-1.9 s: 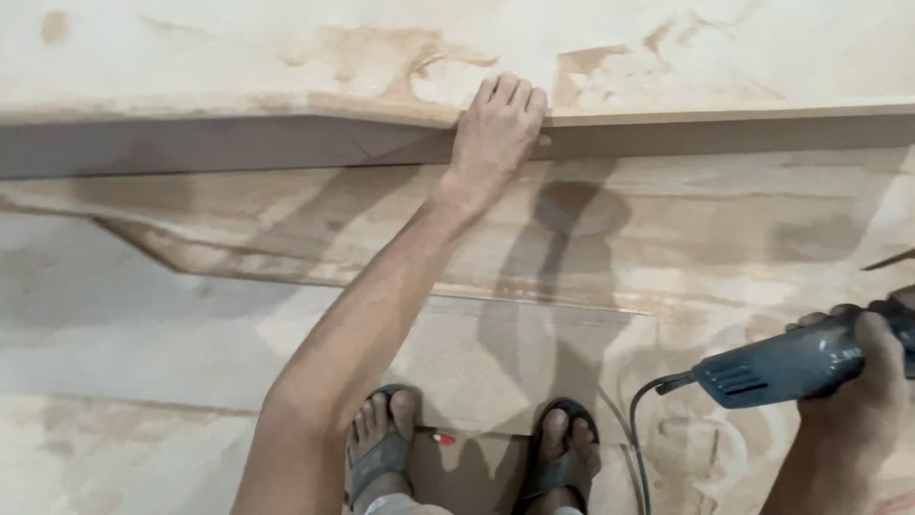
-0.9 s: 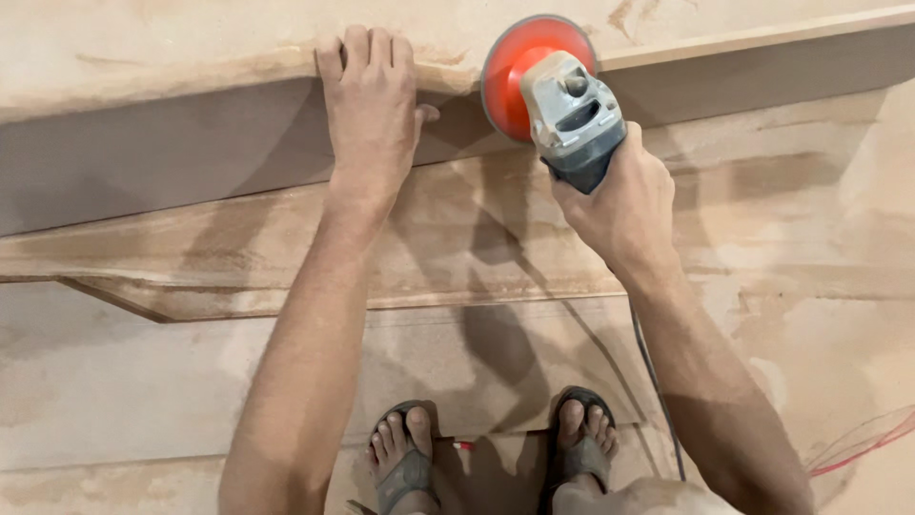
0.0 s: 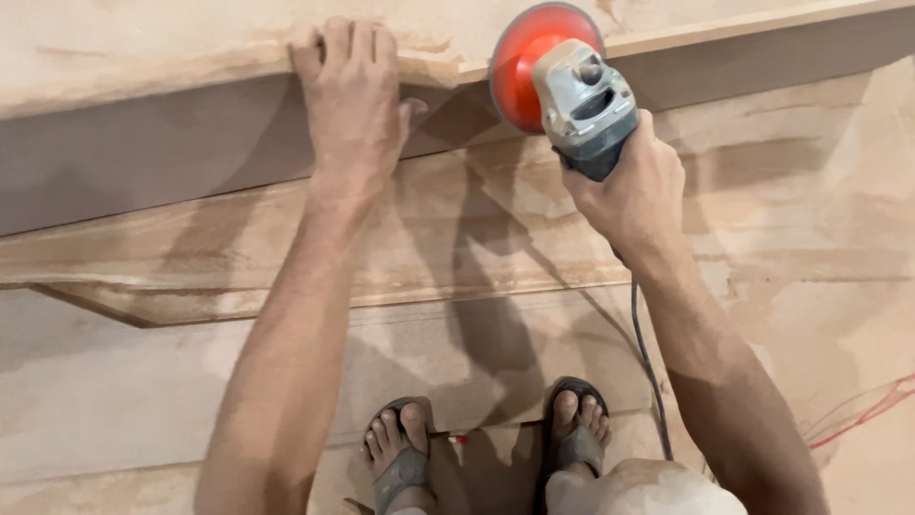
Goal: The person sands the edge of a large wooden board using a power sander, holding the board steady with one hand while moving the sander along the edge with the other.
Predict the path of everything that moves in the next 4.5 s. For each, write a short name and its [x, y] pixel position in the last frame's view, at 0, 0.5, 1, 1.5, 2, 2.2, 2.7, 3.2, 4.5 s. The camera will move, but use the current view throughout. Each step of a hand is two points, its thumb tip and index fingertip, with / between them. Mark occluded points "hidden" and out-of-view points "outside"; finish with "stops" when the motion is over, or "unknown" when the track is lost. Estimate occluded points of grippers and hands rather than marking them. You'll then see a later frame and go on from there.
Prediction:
power sander with orange disc: [589, 117] [807, 110] [620, 125] [568, 117] [674, 108] [788, 96] [642, 136] [584, 116] [653, 94]
large shaped wooden board: [449, 112] [461, 116] [457, 114] [446, 107] [468, 107] [471, 107] [461, 117] [456, 121] [462, 104]
left hand: [423, 106]/[378, 37] [427, 115]/[391, 59] [438, 113]/[402, 52] [428, 108]/[400, 53] [425, 111]/[397, 62] [426, 112]/[396, 65] [430, 105]/[406, 59] [434, 115]/[403, 68] [408, 90]/[406, 69]
right hand: [563, 157]/[617, 128] [759, 142]/[786, 117] [594, 158]/[646, 124] [539, 148]/[593, 121] [647, 141]/[699, 111] [735, 129]/[781, 100] [615, 161]/[670, 125] [563, 154]/[621, 130] [628, 132]/[681, 93]

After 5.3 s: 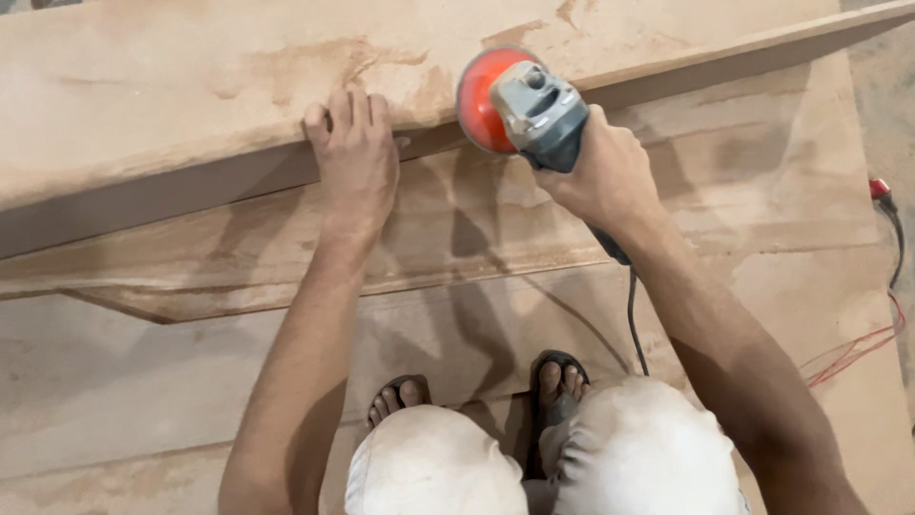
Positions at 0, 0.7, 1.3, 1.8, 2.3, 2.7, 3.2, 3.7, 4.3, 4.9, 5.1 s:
power sander with orange disc: [548, 132] [752, 122] [552, 128] [531, 127] [647, 105] [787, 109] [593, 175] [500, 137] [582, 121] [645, 112] [533, 130]
large shaped wooden board: [426, 140] [429, 141] [423, 139] [419, 137] [419, 129] [425, 133] [426, 135] [411, 138] [419, 132] stops
left hand: [381, 122]/[374, 102] [405, 145]/[377, 111] [380, 124]/[374, 108] [375, 124]/[373, 111] [369, 121]/[363, 106] [382, 134]/[356, 96] [391, 120]/[353, 61] [390, 118]/[350, 60] [388, 118]/[346, 57] [381, 114]/[335, 55] [385, 113]/[343, 56]
right hand: [537, 161]/[582, 130] [724, 144]/[737, 126] [545, 168]/[582, 119] [524, 164]/[556, 110] [632, 139]/[658, 93] [754, 124]/[763, 109] [560, 193]/[587, 164] [489, 178]/[524, 146] [558, 150]/[598, 130] [612, 143]/[646, 113] [517, 165]/[556, 142]

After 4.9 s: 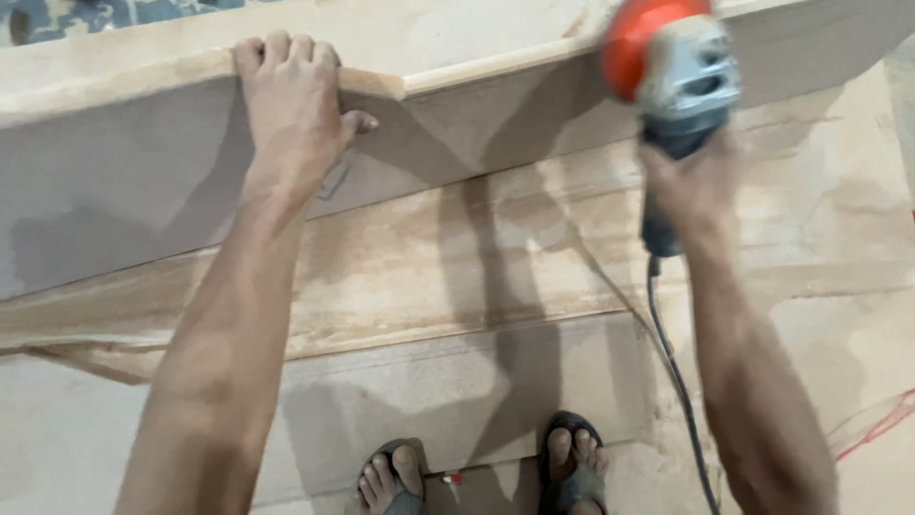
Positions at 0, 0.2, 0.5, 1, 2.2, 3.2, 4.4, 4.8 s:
power sander with orange disc: [681, 103] [547, 130] [509, 140] [519, 132] [510, 132] [679, 91] [502, 137] [676, 101]
left hand: [375, 125]/[323, 60] [378, 123]/[330, 59] [375, 119]/[328, 56] [379, 116]/[330, 52] stops
right hand: [643, 144]/[682, 105] [530, 171]/[575, 142] [493, 183]/[537, 145] [505, 171]/[548, 135] [499, 174]/[539, 133] [638, 125]/[685, 95] [509, 173]/[541, 115] [650, 136]/[694, 105]

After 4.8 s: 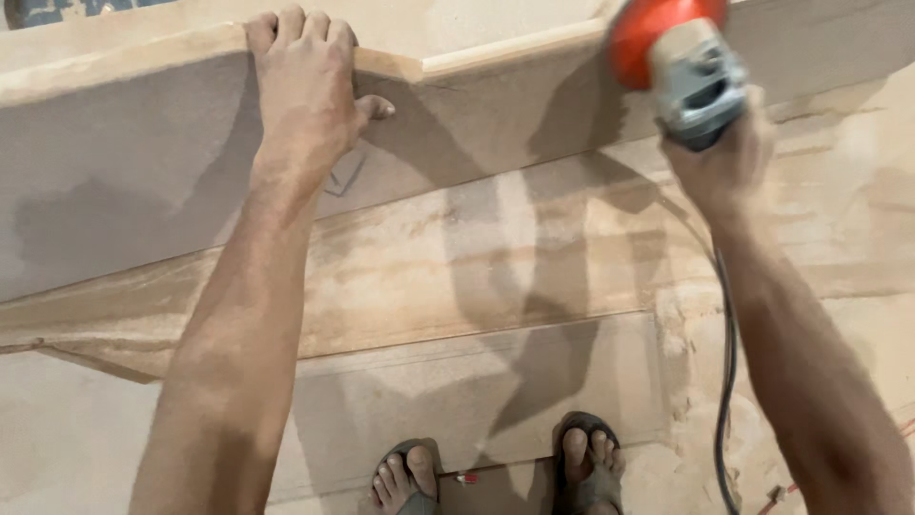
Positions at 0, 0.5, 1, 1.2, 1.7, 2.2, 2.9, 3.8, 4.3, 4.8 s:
power sander with orange disc: [695, 92] [653, 116] [520, 145] [512, 145] [741, 123] [556, 142] [527, 140] [675, 147] [514, 137] [511, 141]
large shaped wooden board: [426, 134] [427, 136] [421, 143] [416, 141] [427, 144] [432, 138] [426, 142] [431, 146] [420, 148] [417, 151]
left hand: [391, 115]/[343, 43] [391, 123]/[347, 57] [388, 127]/[348, 69] [391, 128]/[350, 69] [388, 140]/[343, 83] [395, 133]/[355, 71] [399, 134]/[356, 77] [390, 136]/[350, 85] [389, 130]/[343, 70] [383, 128]/[342, 69]
right hand: [668, 128]/[714, 95] [617, 160]/[666, 120] [513, 182]/[550, 130] [511, 182]/[548, 128] [692, 152]/[727, 118] [535, 187]/[583, 151] [514, 184]/[558, 144] [634, 171]/[656, 142] [503, 184]/[544, 111] [503, 185]/[541, 113]

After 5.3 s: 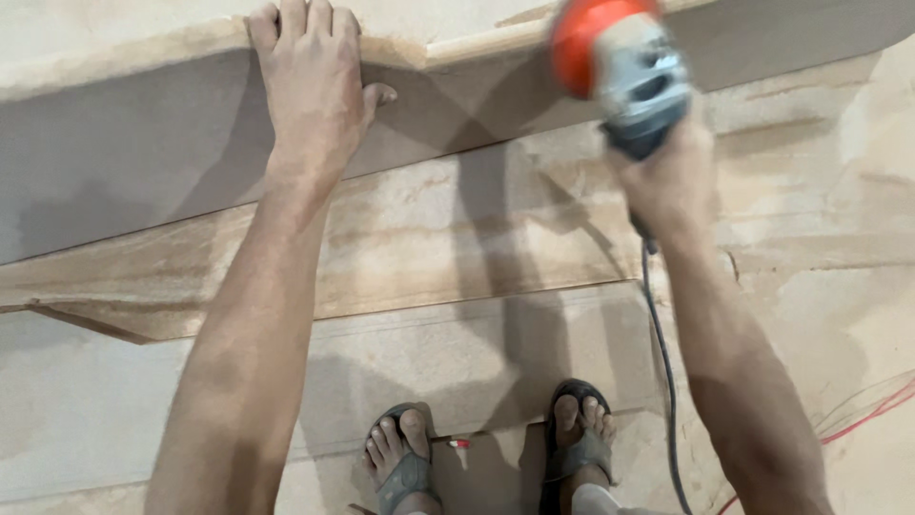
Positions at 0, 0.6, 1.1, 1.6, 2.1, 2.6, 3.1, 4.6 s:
power sander with orange disc: [640, 97] [710, 156] [549, 132] [518, 132] [564, 133] [749, 120] [548, 133] [749, 141]
large shaped wooden board: [429, 109] [424, 122] [416, 126] [407, 128] [415, 129] [411, 131] [409, 130] [418, 115]
left hand: [391, 97]/[341, 37] [388, 118]/[346, 63] [383, 120]/[344, 65] [385, 121]/[347, 70] [383, 125]/[344, 74] [382, 132]/[342, 82] [386, 124]/[348, 84] [378, 99]/[335, 36]
right hand: [614, 148]/[661, 98] [701, 156]/[700, 141] [527, 174]/[575, 133] [503, 174]/[553, 138] [549, 173]/[597, 136] [705, 146]/[718, 127] [528, 174]/[570, 129] [726, 149]/[725, 131]

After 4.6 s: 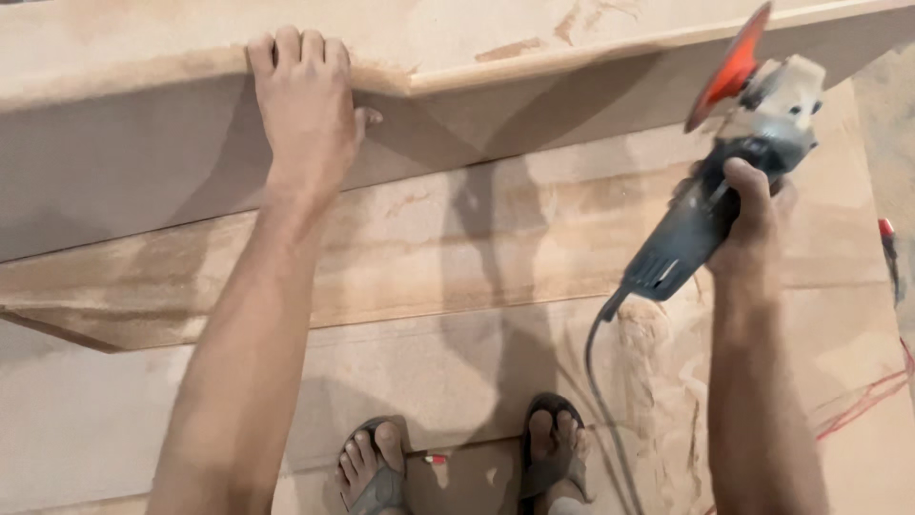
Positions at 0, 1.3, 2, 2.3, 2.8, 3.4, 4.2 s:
power sander with orange disc: [741, 160] [497, 109] [630, 99] [529, 123] [490, 131] [638, 136] [510, 108]
large shaped wooden board: [415, 132] [393, 119] [395, 114] [398, 118] [400, 122] [396, 119] [405, 114]
left hand: [375, 115]/[333, 53] [370, 97]/[323, 23] [370, 95]/[318, 16] [369, 93]/[323, 34] [364, 95]/[319, 28] [363, 89]/[313, 18] [371, 76]/[322, 7]
right hand: [718, 168]/[717, 150] [481, 150]/[521, 116] [597, 129]/[633, 91] [509, 167]/[551, 130] [484, 175]/[520, 127] [612, 159]/[629, 133] [492, 147]/[533, 108]

